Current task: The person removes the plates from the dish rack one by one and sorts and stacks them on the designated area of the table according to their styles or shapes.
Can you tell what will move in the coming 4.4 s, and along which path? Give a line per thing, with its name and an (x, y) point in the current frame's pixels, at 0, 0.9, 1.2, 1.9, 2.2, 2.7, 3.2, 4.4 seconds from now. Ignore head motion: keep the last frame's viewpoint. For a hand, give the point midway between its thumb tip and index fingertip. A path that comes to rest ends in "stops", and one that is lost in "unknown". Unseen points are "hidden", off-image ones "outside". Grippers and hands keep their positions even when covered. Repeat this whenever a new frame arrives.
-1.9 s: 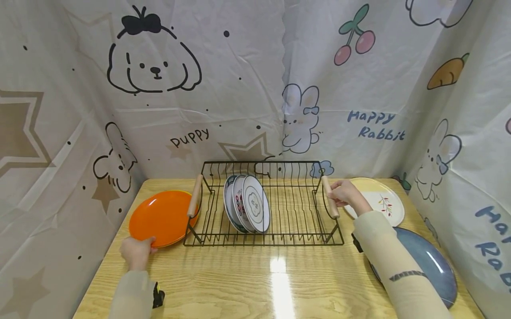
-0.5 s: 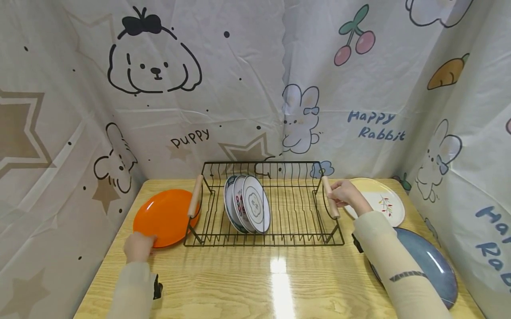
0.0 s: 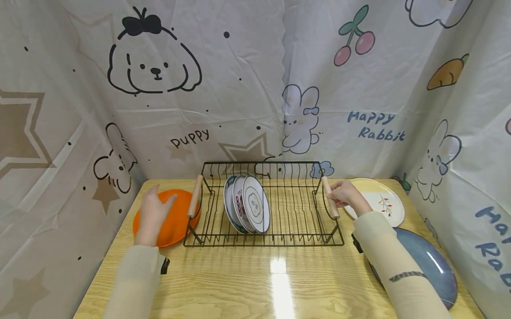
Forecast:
white plate with teal lettered rim: (235, 206) (235, 206) (235, 206) (235, 206) (233, 205) (226, 195) (197, 177) hidden
left hand: (165, 189) (221, 187) (223, 190) (225, 191) (222, 189) (211, 181) (178, 173) unknown

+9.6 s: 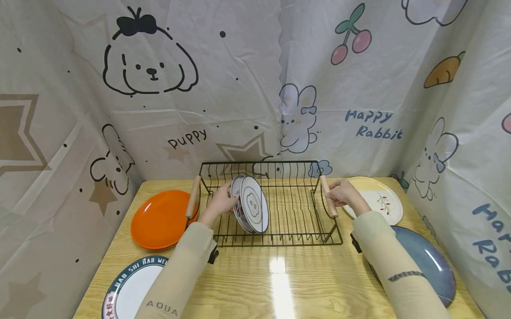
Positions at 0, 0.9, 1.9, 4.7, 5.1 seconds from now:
white plate with red Chinese characters: (242, 205) (237, 200) (188, 186) hidden hidden
left hand: (231, 188) (225, 183) (167, 176) unknown

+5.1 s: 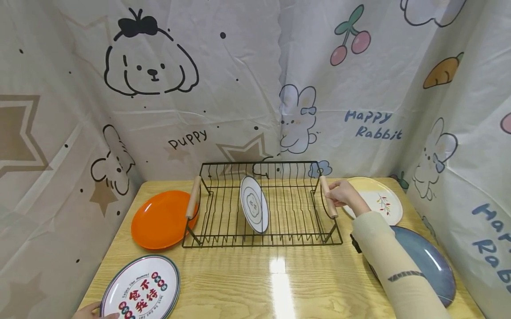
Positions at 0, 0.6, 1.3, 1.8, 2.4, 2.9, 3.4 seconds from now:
white plate with cartoon line drawing: (255, 205) (255, 205) (255, 205) (255, 205) (254, 205) (253, 204) (237, 191)

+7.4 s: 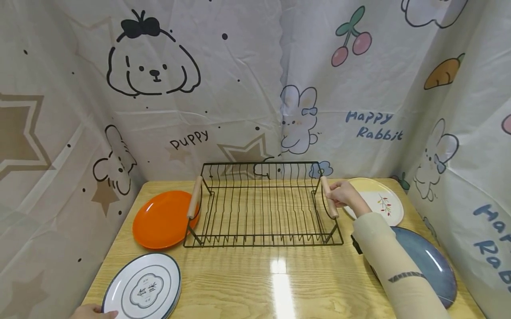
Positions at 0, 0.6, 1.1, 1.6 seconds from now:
right hand: (320, 190) (321, 189) (292, 155) (277, 171)

